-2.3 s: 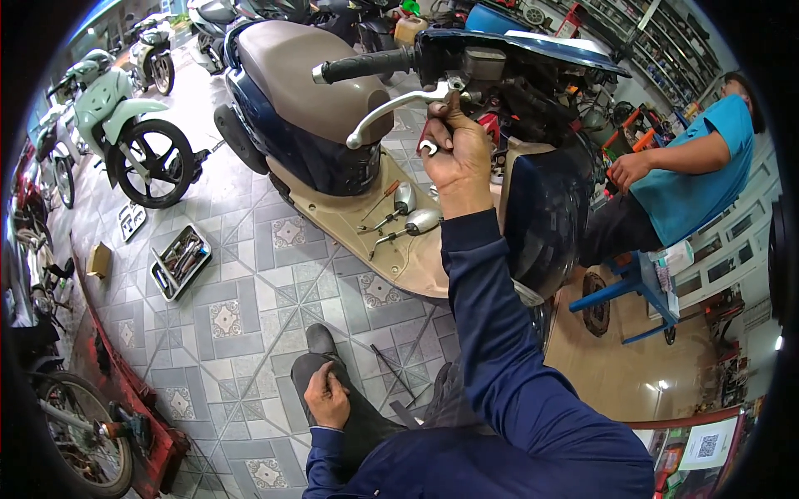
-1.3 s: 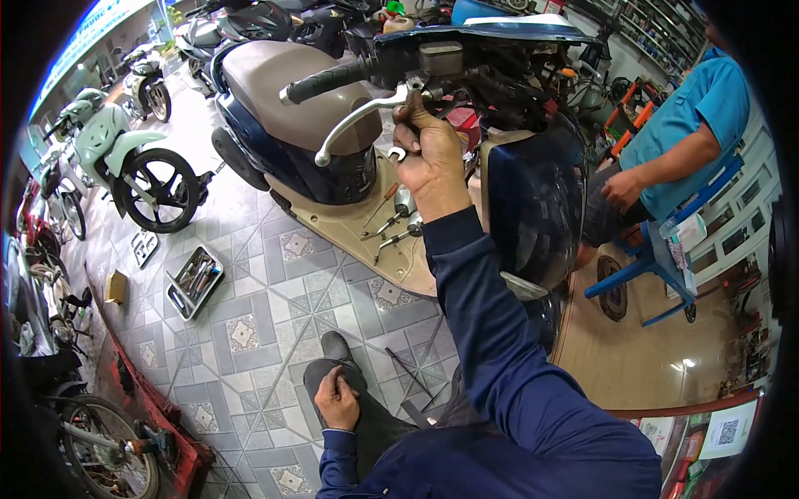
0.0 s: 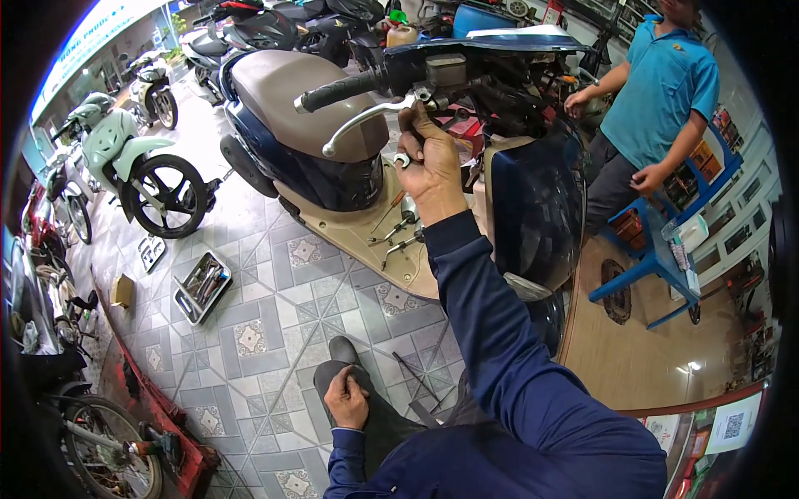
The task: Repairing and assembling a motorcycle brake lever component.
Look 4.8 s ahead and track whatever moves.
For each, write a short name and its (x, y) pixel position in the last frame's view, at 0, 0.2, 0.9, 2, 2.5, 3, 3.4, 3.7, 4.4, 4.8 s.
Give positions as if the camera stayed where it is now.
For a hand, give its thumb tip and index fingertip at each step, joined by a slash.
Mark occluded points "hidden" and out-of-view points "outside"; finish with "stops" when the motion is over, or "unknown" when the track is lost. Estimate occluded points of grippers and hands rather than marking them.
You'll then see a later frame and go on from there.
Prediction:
silver brake lever: (370, 112) (371, 112) (364, 121) (327, 306) (322, 344) (338, 340) (337, 339) (332, 338) (327, 331) (340, 301)
silver combination wrench: (404, 160) (405, 162) (397, 163) (460, 158) (494, 111) (488, 111) (487, 110) (481, 110) stops
right hand: (420, 103)/(413, 108) (420, 106)/(412, 109) (411, 110)/(405, 111) (428, 157)/(422, 174) (470, 83)/(465, 94) (459, 90)/(460, 98) (455, 88)/(458, 99) (448, 87)/(451, 102) (438, 91)/(442, 103) (440, 93)/(445, 103)

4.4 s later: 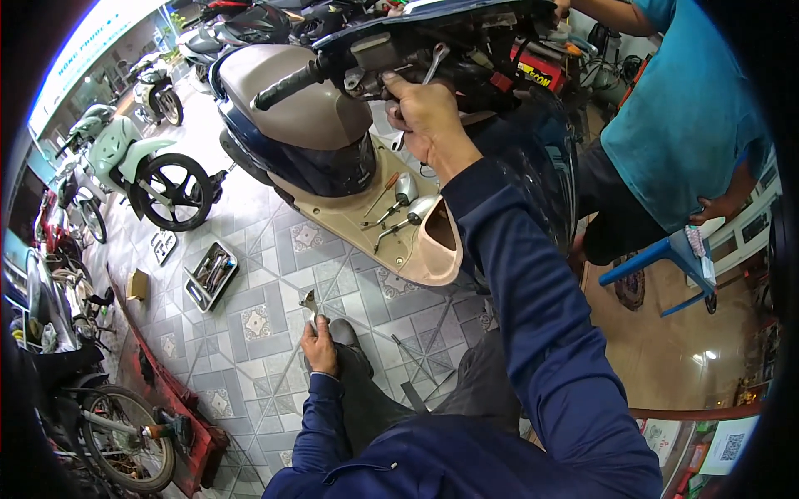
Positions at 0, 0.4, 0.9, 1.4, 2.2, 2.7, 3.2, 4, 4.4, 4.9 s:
silver brake lever: (312, 317) (317, 289) (339, 130) (336, 105) (331, 98) (337, 98) (335, 95) (339, 96) (339, 96) (312, 122)
silver combination wrench: (424, 82) (428, 86) (432, 90) (432, 87) (429, 84) (433, 84) (431, 86) (435, 92) (435, 89) (425, 134)
left hand: (318, 320)/(326, 325) (324, 296)/(325, 303) (330, 141)/(330, 139) (327, 110)/(325, 113) (322, 104)/(320, 105) (326, 102)/(324, 103) (327, 101)/(321, 104) (331, 102)/(326, 108) (333, 100)/(327, 103) (312, 129)/(310, 124)
right hand: (382, 74)/(387, 86) (388, 75)/(394, 85) (398, 70)/(399, 86) (398, 72)/(401, 85) (395, 74)/(393, 87) (397, 73)/(399, 86) (396, 72)/(398, 83) (403, 70)/(401, 88) (403, 70)/(402, 89) (386, 122)/(386, 139)

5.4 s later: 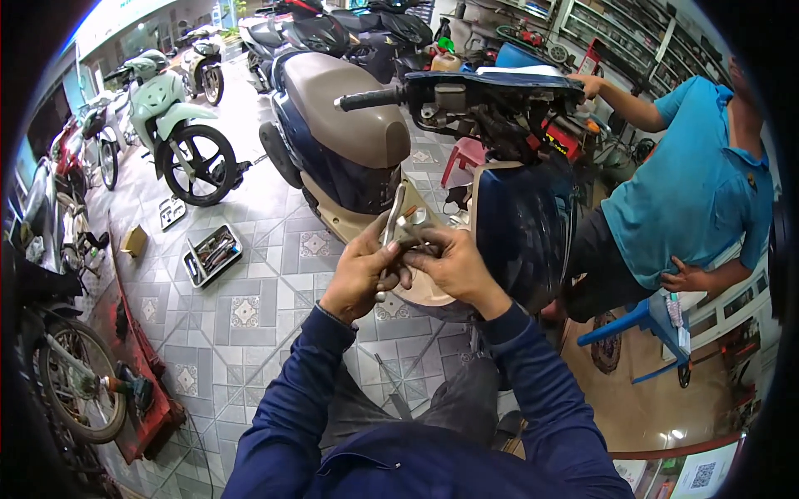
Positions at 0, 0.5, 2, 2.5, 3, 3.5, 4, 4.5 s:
silver brake lever: (393, 218) (418, 132) (417, 129) (418, 121) stops
silver combination wrench: (412, 237) (441, 158) (463, 89) (452, 98) (449, 105) (441, 110) (447, 106) (445, 105)
left hand: (398, 242)/(400, 214) (423, 148)/(437, 137) (407, 128)/(410, 129) (405, 123)/(411, 121) (407, 125)/(412, 122) (404, 127)/(412, 124) (406, 121)/(413, 115) (410, 122)/(412, 117)
right hand: (401, 255)/(397, 242) (434, 167)/(432, 155) (448, 97)/(451, 97) (441, 102)/(446, 97) (451, 106)/(441, 96) (449, 104)/(446, 98) (446, 102)/(447, 96) (440, 105)/(449, 96)

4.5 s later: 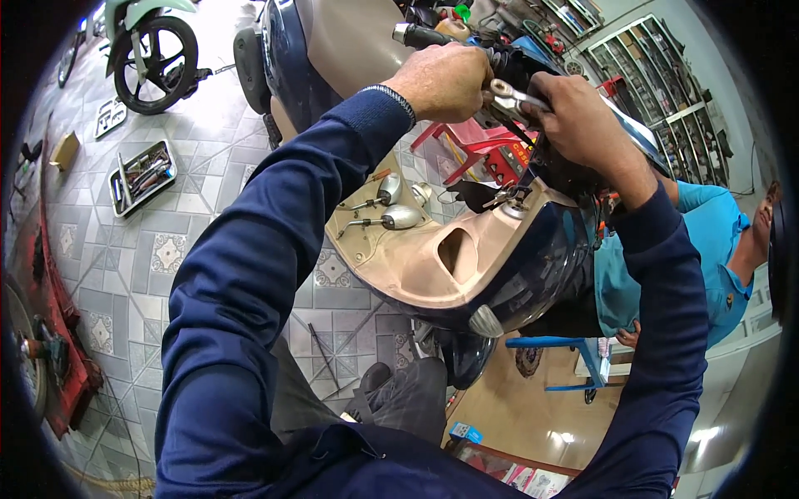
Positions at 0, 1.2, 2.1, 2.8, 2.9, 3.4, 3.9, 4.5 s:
silver brake lever: (488, 99) (420, 80) hidden hidden hidden hidden hidden (443, 74)
silver combination wrench: (534, 102) (593, 178) (532, 142) (562, 136) (558, 125) (548, 134) (550, 130) (525, 142)
left hand: (477, 96)/(477, 90) (520, 105)/(523, 93) (528, 95)/(504, 98) (551, 88)/(545, 98) (541, 84)/(533, 92) (547, 85)/(531, 94) (518, 86)/(504, 91) (498, 75)/(493, 81)
right hand: (530, 100)/(543, 95) (587, 180)/(581, 185) (534, 157)/(530, 140) (570, 151)/(556, 152) (569, 135)/(560, 134) (551, 143)/(543, 147) (561, 137)/(554, 140) (534, 148)/(519, 154)

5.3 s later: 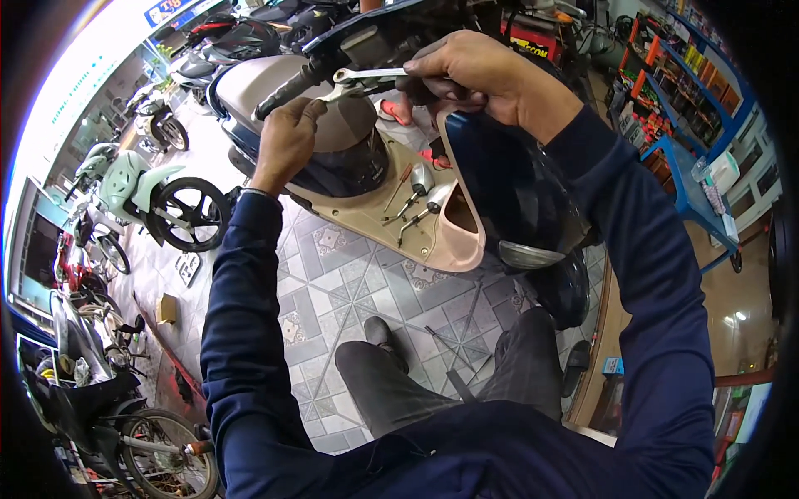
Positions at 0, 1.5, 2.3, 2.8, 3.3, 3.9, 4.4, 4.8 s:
silver brake lever: (326, 99) (305, 112) (303, 107) (294, 108) (300, 113) (302, 111) (283, 106) (292, 112)
silver combination wrench: (393, 72) (317, 116) (333, 111) (371, 98) (316, 124) (334, 118) (329, 102) (341, 107)
left hand: (318, 102)/(316, 108) (344, 68)/(326, 89) (328, 72)/(303, 91) (323, 71)/(301, 87) (333, 72)/(315, 87) (326, 76)/(306, 87) (318, 75)/(297, 83) (325, 86)/(300, 92)
right hand: (406, 71)/(403, 96) (300, 139)/(295, 144) (321, 112)/(304, 130) (360, 91)/(352, 105) (307, 141)/(312, 144) (308, 132)/(299, 141) (300, 123)/(296, 142) (308, 132)/(298, 146)

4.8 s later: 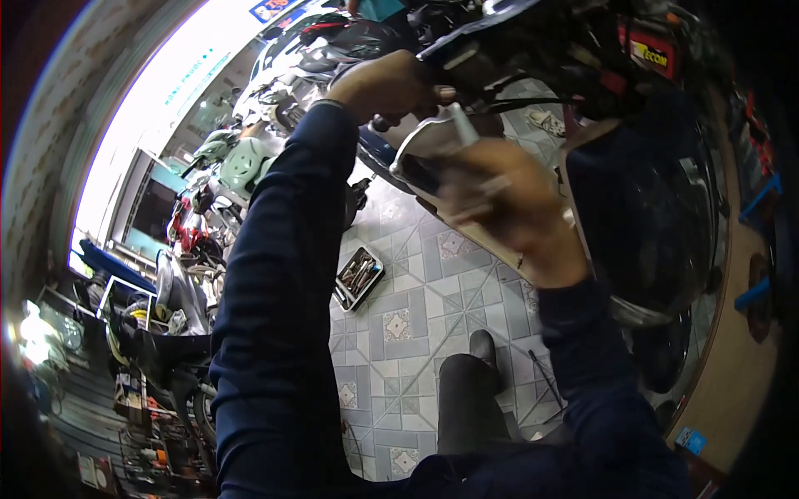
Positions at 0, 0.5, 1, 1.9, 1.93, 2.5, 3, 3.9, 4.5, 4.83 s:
silver brake lever: (421, 127) (434, 123) (442, 120) (457, 114) (460, 112) (459, 114) (425, 135) (413, 144) (423, 143) (408, 147)
silver combination wrench: (468, 133) (477, 128) (449, 146) (477, 144) (478, 144) (473, 152) (520, 124) (535, 111) stops
left hand: (454, 103)/(428, 106) (466, 93)/(445, 102) (442, 91)/(453, 117) (445, 103)/(440, 109) (446, 104)/(441, 108) (450, 128)/(442, 118) (410, 138)/(396, 126) (415, 156)/(402, 151) (426, 157)/(425, 158) (413, 161)/(405, 158)
right hand: (434, 158)/(423, 171) (440, 156)/(426, 165) (415, 169)/(398, 175) (460, 158)/(441, 162) (460, 160)/(440, 164) (459, 161)/(437, 163) (527, 118)/(524, 128) (530, 126)/(553, 126) stops

